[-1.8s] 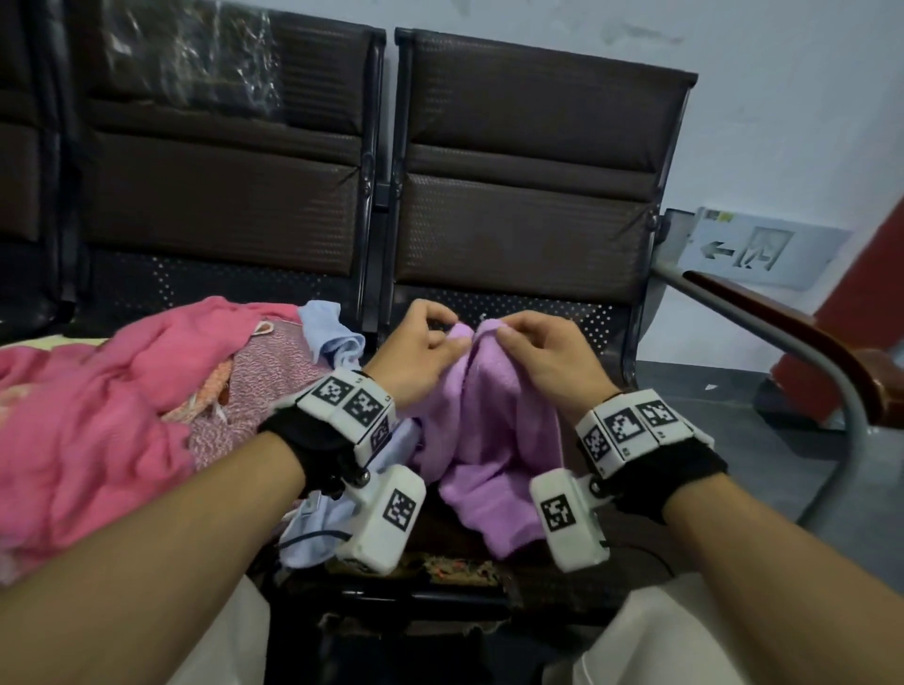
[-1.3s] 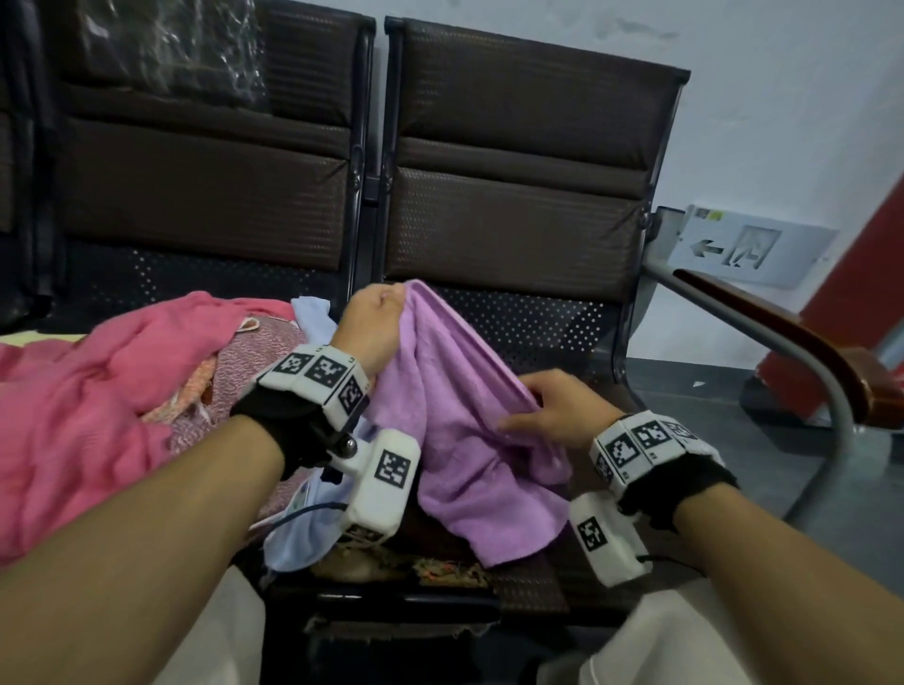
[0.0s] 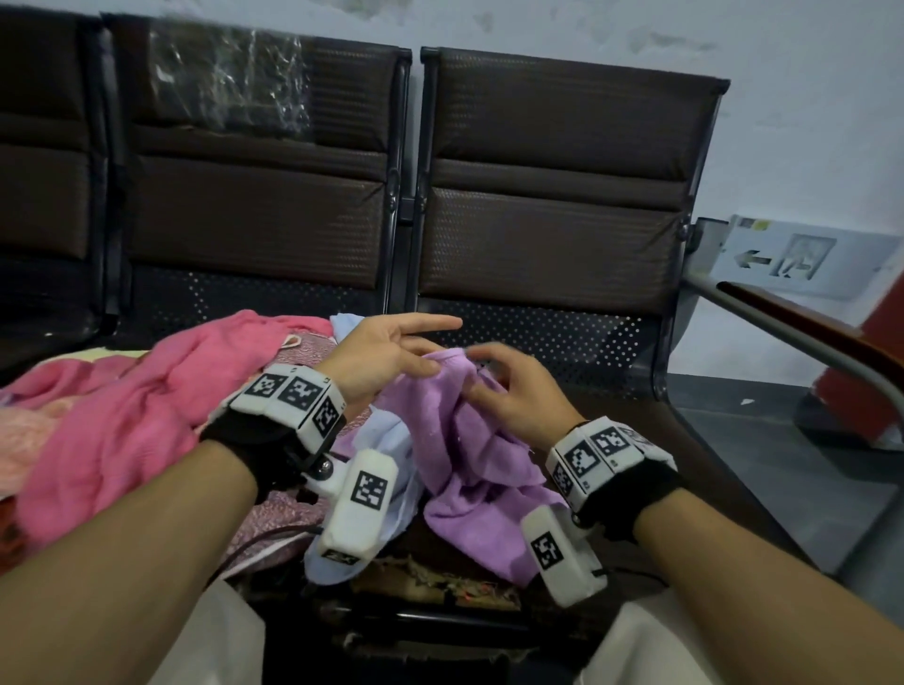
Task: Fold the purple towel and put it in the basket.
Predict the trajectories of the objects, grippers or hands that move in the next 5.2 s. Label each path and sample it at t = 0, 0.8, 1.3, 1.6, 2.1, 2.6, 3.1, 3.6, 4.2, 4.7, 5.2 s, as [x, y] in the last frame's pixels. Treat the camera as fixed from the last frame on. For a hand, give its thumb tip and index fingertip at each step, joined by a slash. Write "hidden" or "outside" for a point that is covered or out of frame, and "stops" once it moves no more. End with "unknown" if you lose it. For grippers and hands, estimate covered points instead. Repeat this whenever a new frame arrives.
purple towel: [473, 459] [472, 426] [470, 436] [463, 432] [472, 448] [444, 455] [432, 478] [465, 429] [463, 427] [455, 437] [452, 446]
left hand: [436, 378]/[464, 325] [430, 290]/[434, 306] [398, 298]/[417, 315] [442, 305]/[443, 309] [461, 320]/[465, 331] [331, 307]/[355, 312] [304, 348]/[329, 335] [326, 289]/[338, 278] [312, 316]/[321, 304] [300, 312]/[312, 305] [312, 311]/[314, 307]
right hand: [461, 381]/[458, 368] [484, 363]/[482, 357] [479, 326]/[482, 345] [456, 322]/[464, 329] [456, 336]/[465, 350] [486, 460]/[514, 461] [581, 477]/[585, 483] [617, 366]/[624, 385] [607, 383]/[622, 387] [585, 380]/[586, 412] [595, 433]/[616, 447]

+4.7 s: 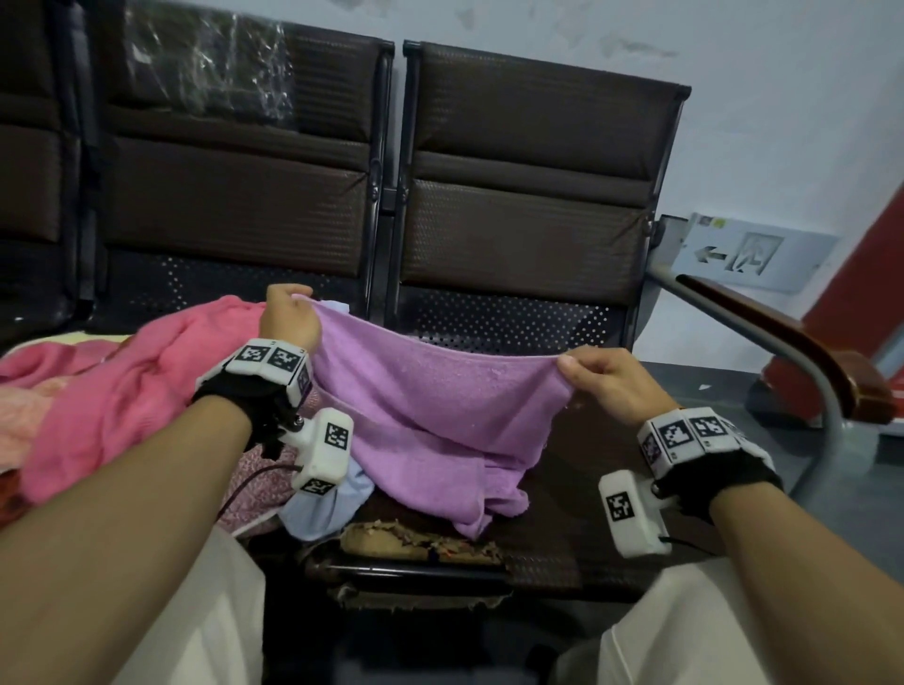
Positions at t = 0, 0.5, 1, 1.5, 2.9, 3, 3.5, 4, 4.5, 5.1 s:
purple towel: [438, 412] [435, 420] [439, 412] [480, 385] [455, 432] [447, 432] [454, 436] [451, 442] [447, 437] [448, 462]
left hand: [291, 296]/[301, 290] [303, 296]/[304, 292] [311, 309]/[308, 304] [368, 231]/[369, 235] [404, 316]/[411, 313] [408, 318]/[420, 319] [445, 354]/[448, 349] [455, 362]/[459, 358] [413, 344]/[419, 344] [425, 346]/[431, 354]
right hand: [555, 360]/[555, 388] [563, 407]/[581, 419] [583, 376]/[588, 368] [635, 250]/[629, 260] [498, 362]/[486, 357] [501, 373]/[490, 374] [459, 363]/[467, 357] [448, 370]/[472, 351] [468, 416]/[494, 411] [494, 435]/[491, 411]

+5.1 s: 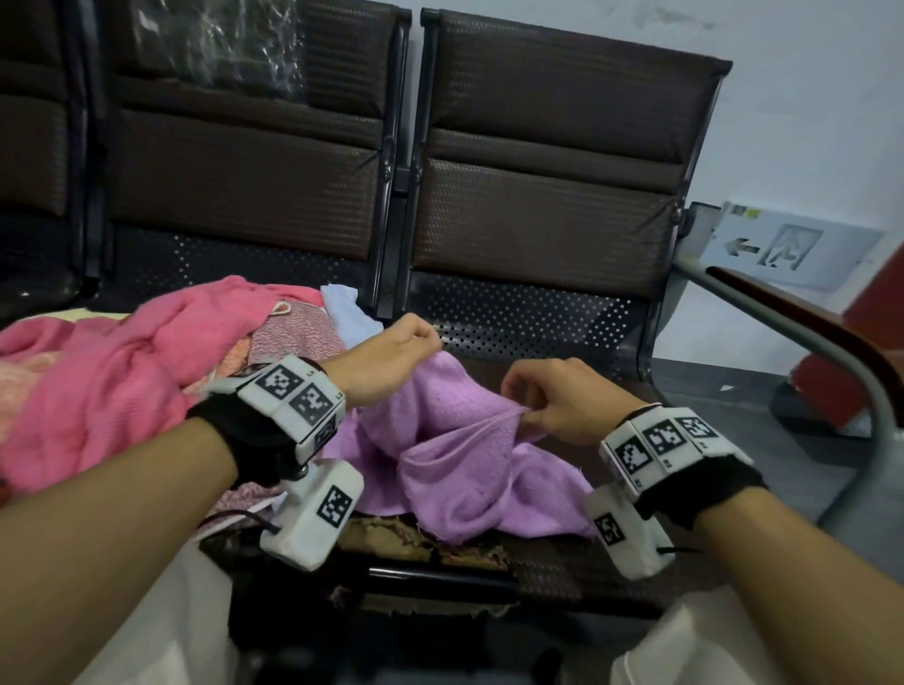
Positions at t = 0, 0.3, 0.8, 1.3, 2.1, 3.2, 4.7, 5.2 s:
purple towel: [455, 459] [452, 456] [460, 470] [464, 457] [478, 374] [534, 221] [484, 455] [491, 450]
left hand: [434, 332]/[440, 341] [411, 336]/[441, 341] [448, 413]/[436, 425] [426, 387]/[416, 398] [423, 207]/[432, 217] [446, 105]/[457, 118] [475, 507]/[467, 470] [440, 428]/[437, 426]
right hand: [505, 431]/[503, 405] [509, 420]/[497, 409] [514, 408]/[496, 412] [515, 402]/[518, 409] [591, 291]/[601, 268] [624, 159]/[631, 160] [552, 501]/[526, 485] [547, 466]/[533, 441]

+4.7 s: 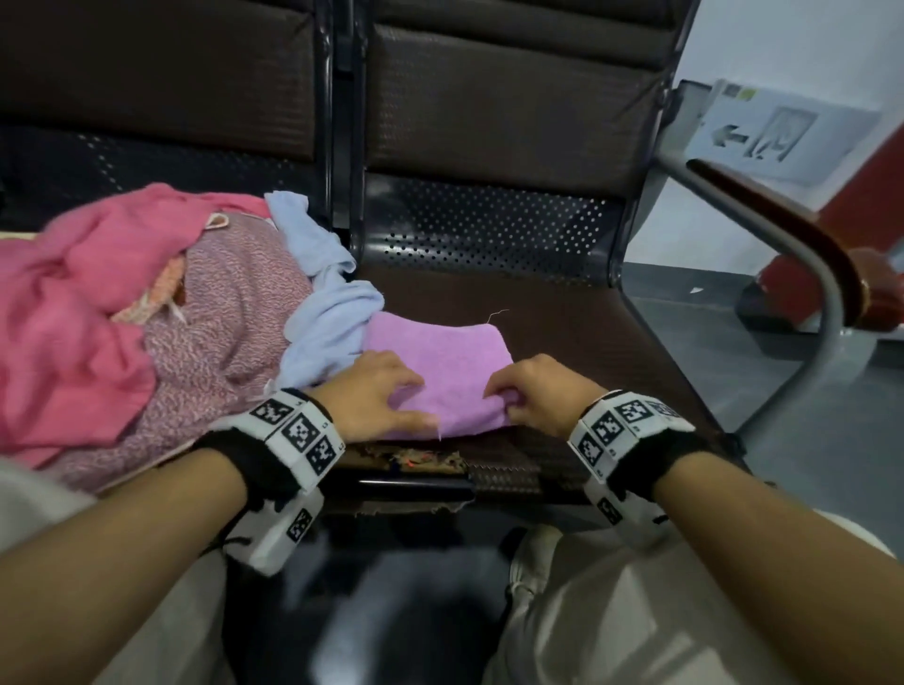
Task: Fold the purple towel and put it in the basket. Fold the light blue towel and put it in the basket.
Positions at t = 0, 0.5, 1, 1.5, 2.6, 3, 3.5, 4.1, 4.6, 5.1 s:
purple towel: [441, 370] [446, 366] [440, 358] [434, 337] outside outside outside outside hidden hidden
light blue towel: [325, 308] [325, 308] [325, 308] [325, 308] [325, 308] [325, 308] [325, 308] [325, 308] [325, 308] [249, 309]
left hand: [432, 419]/[426, 384] [395, 345]/[391, 344] [390, 328]/[396, 327] [431, 354]/[423, 296] outside/[800, 660] outside [741, 640]/[737, 633] [598, 271]/[600, 269] [257, 282]/[265, 279] [294, 330]/[298, 313]
right hand: [508, 410]/[484, 396] [503, 378]/[491, 354] [485, 342]/[507, 348] [448, 296]/[468, 290] outside outside outside [679, 324]/[669, 320] [340, 296]/[344, 287] [355, 326]/[352, 323]

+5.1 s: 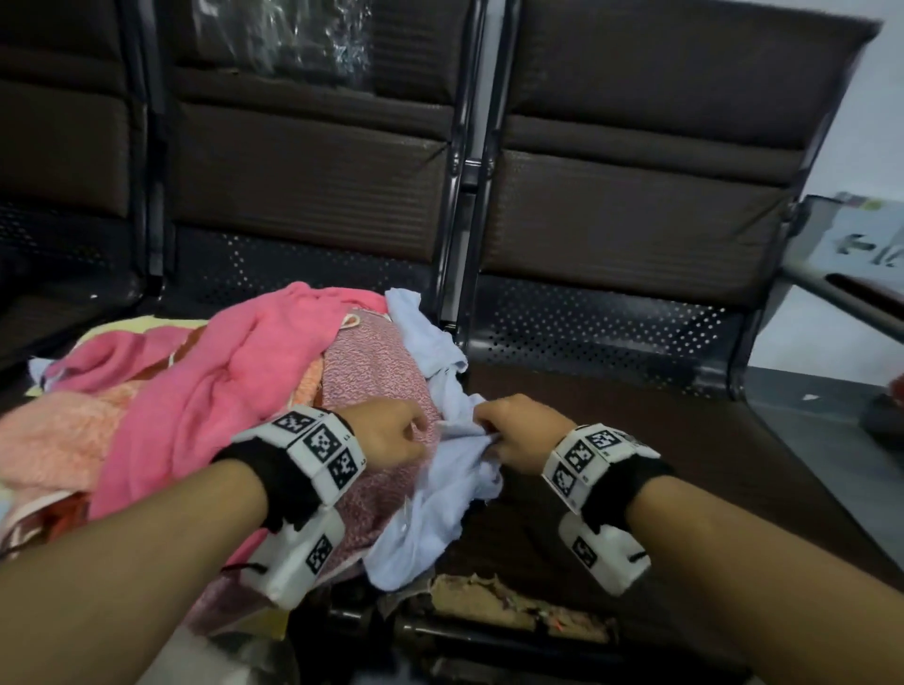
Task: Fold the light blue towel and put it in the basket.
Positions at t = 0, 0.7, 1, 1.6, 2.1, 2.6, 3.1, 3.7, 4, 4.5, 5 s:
light blue towel: [441, 452] [618, 552] [610, 530] [648, 555] [691, 599] [668, 572] [670, 512] [675, 535] [665, 472] [680, 553] [700, 536]
left hand: [433, 446]/[431, 424] [577, 459]/[572, 455] [570, 421]/[576, 368] [622, 442]/[620, 411] [636, 476]/[649, 466] [606, 445]/[586, 438] [586, 380]/[551, 405] [622, 322]/[641, 319] [588, 359]/[558, 381] [653, 322]/[579, 353] [610, 378]/[591, 411]
right hand: [490, 442]/[486, 439] [601, 384]/[626, 405] [626, 402]/[618, 378] [631, 396]/[624, 408] [667, 463]/[660, 446] [656, 430]/[677, 429] [785, 341]/[760, 353] [646, 345]/[654, 379] [780, 289]/[779, 315] [616, 366]/[606, 405] [752, 306]/[717, 347]

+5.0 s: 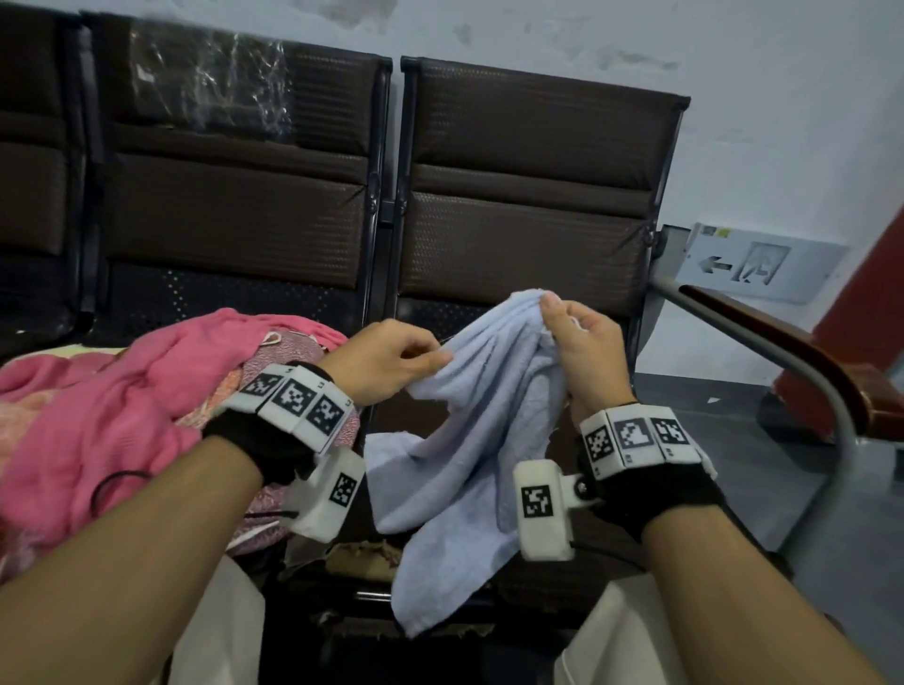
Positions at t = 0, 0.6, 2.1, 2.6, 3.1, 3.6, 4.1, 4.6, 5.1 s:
light blue towel: [477, 445] [452, 475] [448, 452] [447, 466] [433, 473] [440, 476] [427, 454] [419, 453] [419, 456]
left hand: [452, 354]/[433, 379] [462, 309]/[459, 328] [406, 288]/[407, 289] [391, 305]/[396, 297] [419, 339]/[423, 336] [438, 343]/[452, 335] [370, 317]/[388, 328] [336, 308]/[358, 320] [312, 332]/[325, 319]
right hand: [542, 293]/[529, 327] [475, 339]/[464, 318] [516, 326]/[511, 306] [462, 386]/[455, 375] [437, 349]/[430, 355] [440, 336]/[439, 360] [430, 388]/[482, 402] [541, 435]/[564, 444] [553, 450]/[571, 439]

